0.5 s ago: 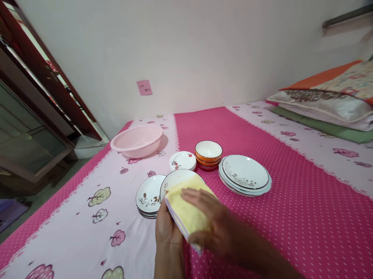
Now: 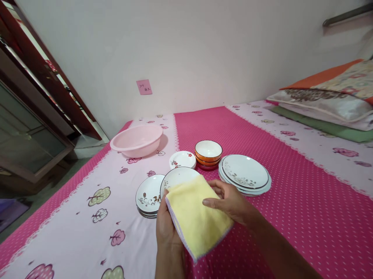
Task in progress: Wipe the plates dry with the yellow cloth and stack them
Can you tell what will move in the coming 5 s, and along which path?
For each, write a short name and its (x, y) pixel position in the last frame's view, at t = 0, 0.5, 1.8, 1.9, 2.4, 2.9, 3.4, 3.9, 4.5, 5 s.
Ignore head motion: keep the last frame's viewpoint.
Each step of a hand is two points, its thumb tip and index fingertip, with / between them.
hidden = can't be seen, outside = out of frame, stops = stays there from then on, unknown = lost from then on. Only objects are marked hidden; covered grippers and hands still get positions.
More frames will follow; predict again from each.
yellow cloth with lilac trim: (198, 215) (225, 180) (208, 183) (213, 184) (200, 208) (213, 181) (200, 205) (240, 177) (200, 205) (203, 208)
white plate with brown flower pattern: (181, 191) (184, 195) (197, 204) (195, 200) (185, 193) (202, 205) (182, 191) (191, 194) (192, 205) (196, 208)
left hand: (171, 190)/(185, 186) (170, 189)/(171, 181) (177, 187)/(187, 179) (175, 187)/(184, 179) (164, 190)/(180, 182) (183, 188)/(191, 179) (167, 188)/(174, 179) (170, 187)/(176, 178) (174, 187)/(190, 179) (178, 187)/(194, 180)
right hand: (203, 201)/(200, 188) (222, 179)/(223, 169) (205, 196)/(191, 185) (209, 195)/(196, 185) (205, 223)/(186, 211) (209, 192)/(196, 182) (206, 216)/(193, 208) (237, 167)/(236, 161) (208, 199)/(196, 193) (194, 203)/(190, 189)

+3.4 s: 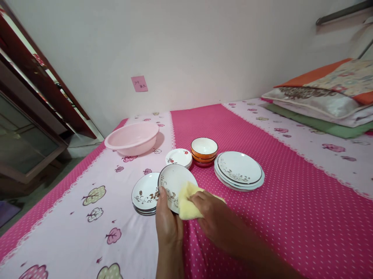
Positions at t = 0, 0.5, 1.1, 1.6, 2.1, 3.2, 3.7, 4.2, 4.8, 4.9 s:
yellow cloth with lilac trim: (195, 201) (234, 173) (195, 201) (199, 204) (195, 194) (191, 193) (185, 208) (225, 178) (213, 193) (214, 188)
white plate with brown flower pattern: (178, 188) (186, 191) (188, 201) (192, 205) (184, 189) (190, 196) (181, 194) (180, 195) (209, 219) (208, 220)
left hand: (163, 186)/(170, 176) (165, 185)/(172, 176) (169, 184)/(185, 175) (174, 184)/(190, 177) (169, 183)/(176, 174) (168, 185)/(177, 175) (165, 186)/(181, 178) (174, 190)/(168, 180) (208, 208)/(209, 220) (204, 207)/(208, 209)
right hand: (201, 211)/(188, 204) (231, 163)/(230, 157) (203, 195)/(191, 189) (189, 199)/(185, 185) (195, 190)/(199, 172) (193, 210)/(181, 184) (192, 224)/(172, 204) (227, 180)/(217, 173) (219, 210)/(209, 199) (218, 205)/(209, 195)

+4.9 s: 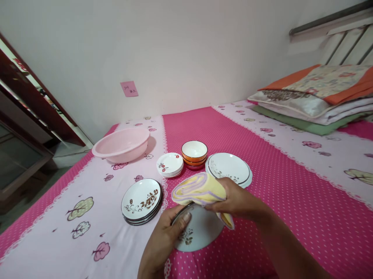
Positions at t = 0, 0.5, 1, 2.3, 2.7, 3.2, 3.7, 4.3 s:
yellow cloth with lilac trim: (202, 193) (207, 182) (202, 196) (202, 196) (194, 204) (195, 212) (188, 203) (180, 195)
white plate with brown flower pattern: (197, 226) (178, 203) (172, 190) (173, 203) (165, 199) (167, 197) (164, 197) (182, 200)
left hand: (193, 213)/(198, 214) (162, 197)/(157, 190) (158, 193)/(154, 186) (153, 194)/(147, 189) (143, 197)/(140, 195) (143, 194)/(152, 183) (133, 199)/(146, 187) (156, 192)/(168, 180)
right hand: (206, 209)/(198, 200) (196, 184)/(191, 180) (190, 189)/(187, 186) (190, 194)/(192, 197) (181, 200)/(177, 198) (185, 203)/(175, 194) unknown

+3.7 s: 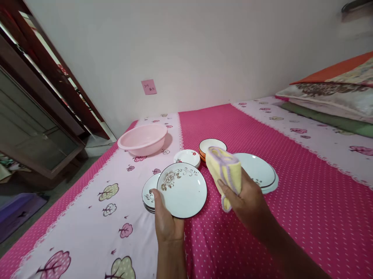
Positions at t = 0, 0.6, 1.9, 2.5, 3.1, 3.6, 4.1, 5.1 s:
yellow cloth with lilac trim: (207, 198) (199, 189) (227, 176) (192, 200) (238, 178) (210, 178) (202, 190) (195, 196)
white plate with brown flower pattern: (182, 190) (200, 195) (203, 182) (173, 189) (183, 190) (204, 203) (204, 208) (195, 192)
left hand: (155, 188)/(166, 179) (176, 185)/(186, 175) (169, 184)/(175, 183) (166, 193)/(170, 178) (177, 194)/(166, 179) (207, 206)/(202, 189) (194, 193)/(196, 183) (174, 190)/(186, 177)

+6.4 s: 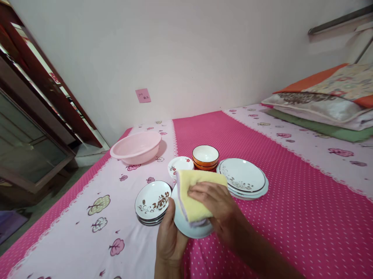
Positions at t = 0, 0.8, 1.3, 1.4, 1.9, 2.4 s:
yellow cloth with lilac trim: (199, 196) (189, 229) (207, 192) (211, 182) (226, 205) (216, 215)
white plate with brown flower pattern: (193, 209) (178, 197) (199, 209) (204, 212) (189, 199) (191, 195)
left hand: (171, 198)/(183, 186) (155, 197)/(177, 196) unknown
right hand: (205, 208)/(187, 196) (183, 236)/(175, 234) (211, 205)/(196, 189) (219, 197)/(207, 179) (216, 188)/(211, 187) (200, 197)/(196, 192)

